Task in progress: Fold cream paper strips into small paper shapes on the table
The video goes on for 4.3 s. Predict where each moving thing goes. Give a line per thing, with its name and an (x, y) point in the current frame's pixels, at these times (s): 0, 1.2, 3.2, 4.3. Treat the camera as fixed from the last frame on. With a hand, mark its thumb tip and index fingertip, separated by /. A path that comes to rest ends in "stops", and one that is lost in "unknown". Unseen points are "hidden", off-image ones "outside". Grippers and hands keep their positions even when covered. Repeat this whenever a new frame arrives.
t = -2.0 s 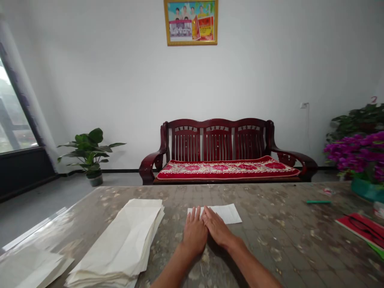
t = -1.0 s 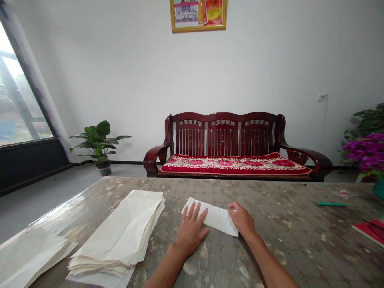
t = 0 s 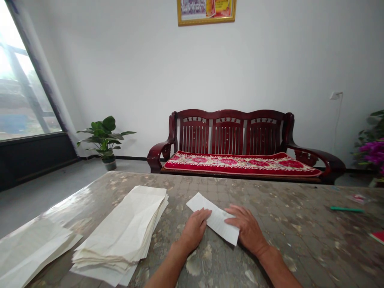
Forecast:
white lined paper sheet: (214, 218) (205, 235) (212, 235) (216, 225)
left hand: (204, 223)/(211, 213) (209, 216)/(213, 218) (214, 213)/(213, 204) (198, 215)/(197, 213)
right hand: (230, 223)/(223, 222) (225, 220)/(220, 216) (214, 228)/(213, 208) (236, 218)/(236, 200)

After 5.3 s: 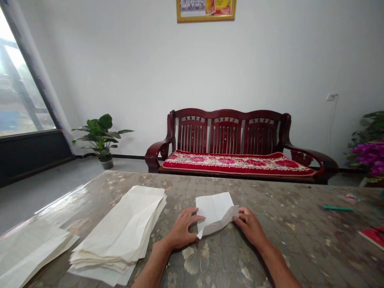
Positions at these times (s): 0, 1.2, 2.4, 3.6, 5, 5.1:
left hand: (194, 235)/(204, 219) (199, 216)/(197, 212) (217, 220)/(215, 204) (204, 207)/(207, 200) (207, 224)/(207, 229) (207, 224)/(207, 228)
right hand: (234, 216)/(234, 225) (235, 213)/(240, 222) (214, 204)/(211, 196) (232, 225)/(229, 227) (225, 220)/(228, 228) (225, 220)/(228, 227)

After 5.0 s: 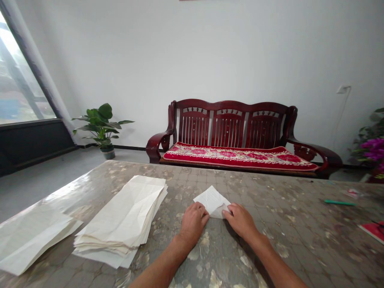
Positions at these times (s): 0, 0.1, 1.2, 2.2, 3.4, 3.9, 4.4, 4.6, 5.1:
white lined paper sheet: (212, 203) (213, 203) (212, 204) (213, 206) (214, 201) (216, 198) (216, 195) (217, 198) (217, 200)
left hand: (207, 214)/(207, 218) (207, 214)/(207, 217) (207, 213)/(207, 212) (215, 227)/(219, 220) (199, 211)/(205, 209) (203, 210)/(210, 206) (201, 204)/(201, 205) (206, 206)/(204, 209) (212, 209)/(217, 204)
right hand: (225, 211)/(228, 218) (225, 210)/(228, 217) (223, 206)/(225, 208) (223, 213)/(216, 214) (222, 218)/(218, 209) (222, 216)/(220, 207) (221, 215)/(220, 208) (221, 215)/(219, 206) (220, 217)/(217, 214)

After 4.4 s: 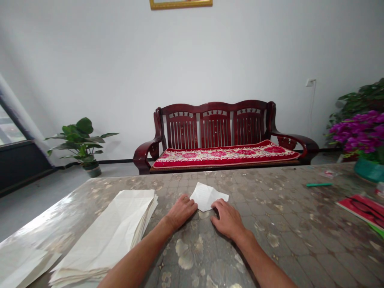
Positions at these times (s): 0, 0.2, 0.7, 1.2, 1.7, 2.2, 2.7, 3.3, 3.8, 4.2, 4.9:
white lined paper sheet: (208, 198) (208, 201) (209, 202) (207, 204) (207, 204) (204, 204) (207, 206) stops
left hand: (193, 209)/(193, 210) (198, 210)/(197, 214) (204, 213)/(208, 206) (200, 206)/(201, 205) (201, 207)/(201, 203) (212, 221)/(210, 205) (208, 224)/(209, 205) (203, 215)/(200, 205) (205, 219)/(204, 205) (206, 220)/(209, 208) (210, 223)/(210, 210)
right hand: (214, 217)/(212, 209) (214, 217)/(211, 208) (213, 219)/(210, 216) (214, 215)/(210, 211) (213, 215)/(207, 213) (214, 216)/(207, 213) (218, 209)/(213, 201) (213, 212)/(211, 205) (210, 212)/(207, 204) (214, 212)/(210, 207) (214, 199)/(210, 197)

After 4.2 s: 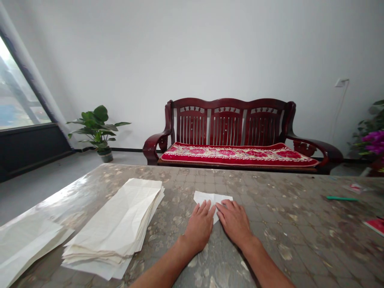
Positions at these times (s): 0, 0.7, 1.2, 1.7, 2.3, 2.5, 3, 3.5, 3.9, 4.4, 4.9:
left hand: (211, 219)/(216, 207) (215, 222)/(216, 209) (214, 221)/(216, 208) (209, 213)/(212, 214) (206, 206)/(208, 203) (205, 205)/(207, 202) (204, 204)/(206, 206) (203, 210)/(205, 208) (216, 221)/(219, 208) (209, 220)/(213, 211) (205, 210)/(209, 194)
right hand: (220, 211)/(216, 206) (221, 198)/(217, 196) (220, 203)/(218, 197) (223, 203)/(218, 205) (228, 203)/(222, 204) (230, 202)/(227, 205) (234, 204)/(229, 207) (237, 207)/(233, 209) (235, 207)/(233, 212) (227, 213)/(223, 211) (225, 212)/(220, 195)

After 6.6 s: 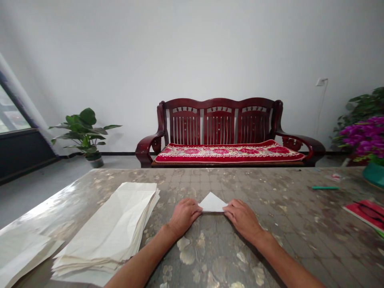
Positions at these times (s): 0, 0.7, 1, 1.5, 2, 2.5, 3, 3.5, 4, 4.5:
left hand: (200, 211)/(202, 213) (196, 210)/(193, 211) (195, 209)/(193, 213) (191, 210)/(191, 205) (207, 222)/(213, 210) (209, 230)/(213, 211) unknown
right hand: (226, 210)/(224, 215) (228, 206)/(232, 210) (228, 206)/(232, 209) (229, 205)/(234, 209) (231, 203)/(230, 196) (218, 218)/(217, 203) (227, 208)/(226, 205) (229, 208)/(228, 198) (226, 210)/(223, 213) (225, 214)/(221, 200)

